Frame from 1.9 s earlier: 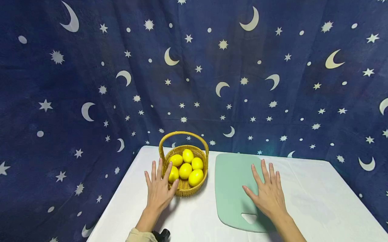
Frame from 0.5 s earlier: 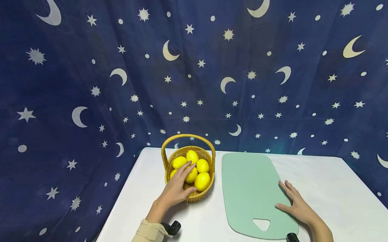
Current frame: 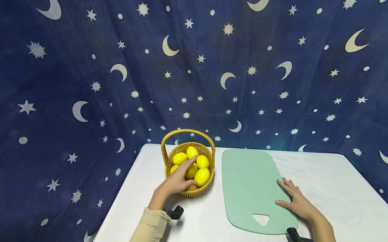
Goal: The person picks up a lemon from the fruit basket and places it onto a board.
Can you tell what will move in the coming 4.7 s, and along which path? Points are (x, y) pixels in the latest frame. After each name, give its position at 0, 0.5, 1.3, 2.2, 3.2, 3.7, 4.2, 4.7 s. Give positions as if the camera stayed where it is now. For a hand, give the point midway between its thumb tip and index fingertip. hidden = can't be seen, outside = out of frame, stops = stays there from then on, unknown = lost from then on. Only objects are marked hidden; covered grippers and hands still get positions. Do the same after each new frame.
yellow lemon: (202, 177) (202, 177) (202, 177) (202, 178) (201, 178) (200, 177) (201, 173) (208, 172)
left hand: (198, 170) (200, 174) (205, 178) (205, 179) (204, 178) (202, 176) (203, 173) (211, 172)
right hand: (279, 191) (279, 193) (281, 193) (280, 193) (283, 197) stops

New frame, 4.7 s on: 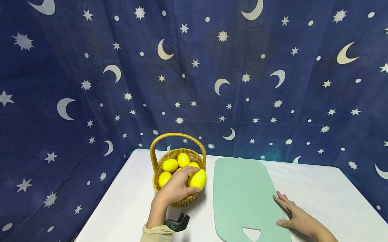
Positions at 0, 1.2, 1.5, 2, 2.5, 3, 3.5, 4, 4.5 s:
yellow lemon: (198, 179) (226, 168) (229, 164) (225, 162) (227, 163) stops
left hand: (201, 180) (227, 168) (229, 164) (225, 164) stops

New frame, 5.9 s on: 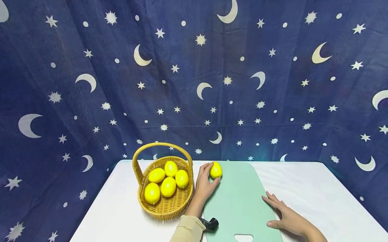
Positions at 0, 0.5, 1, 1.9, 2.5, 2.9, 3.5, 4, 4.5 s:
yellow lemon: (216, 171) (217, 177) (223, 195) stops
yellow lemon: (168, 187) (168, 187) (168, 187) (168, 187) (170, 185) (171, 186) (175, 190) (177, 192) (179, 193)
left hand: (218, 171) (217, 171) (222, 174) (179, 180) (176, 183) (175, 187) (178, 192) (180, 193) (181, 194)

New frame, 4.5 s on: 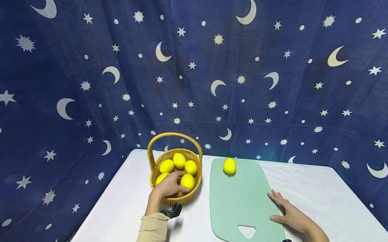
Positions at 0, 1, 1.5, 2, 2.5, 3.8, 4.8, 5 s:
yellow lemon: (187, 182) (186, 184) (186, 182) (186, 179) (189, 176) (223, 170) (218, 175) (218, 175)
left hand: (189, 183) (189, 185) (188, 183) (187, 179) (191, 177) (224, 171) (219, 176) (219, 175)

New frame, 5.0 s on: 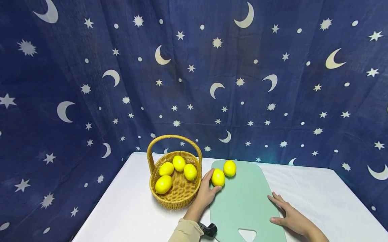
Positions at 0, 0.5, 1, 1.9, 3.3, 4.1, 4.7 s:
yellow lemon: (164, 184) (164, 184) (164, 184) (164, 184) (166, 185) (172, 186) (174, 185)
left hand: (219, 178) (220, 178) (220, 179) (225, 181) (173, 179) (173, 186) (178, 183)

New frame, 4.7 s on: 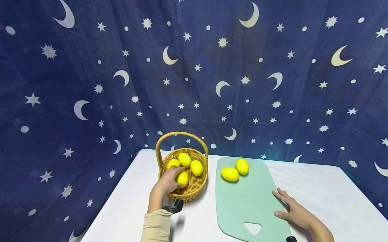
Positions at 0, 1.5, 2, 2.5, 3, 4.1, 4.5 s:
yellow lemon: (182, 179) (188, 179) (190, 180) (191, 181) (191, 181) (191, 178) (191, 177)
left hand: (185, 178) (190, 179) (192, 180) (193, 181) (194, 181) (192, 178) (193, 178)

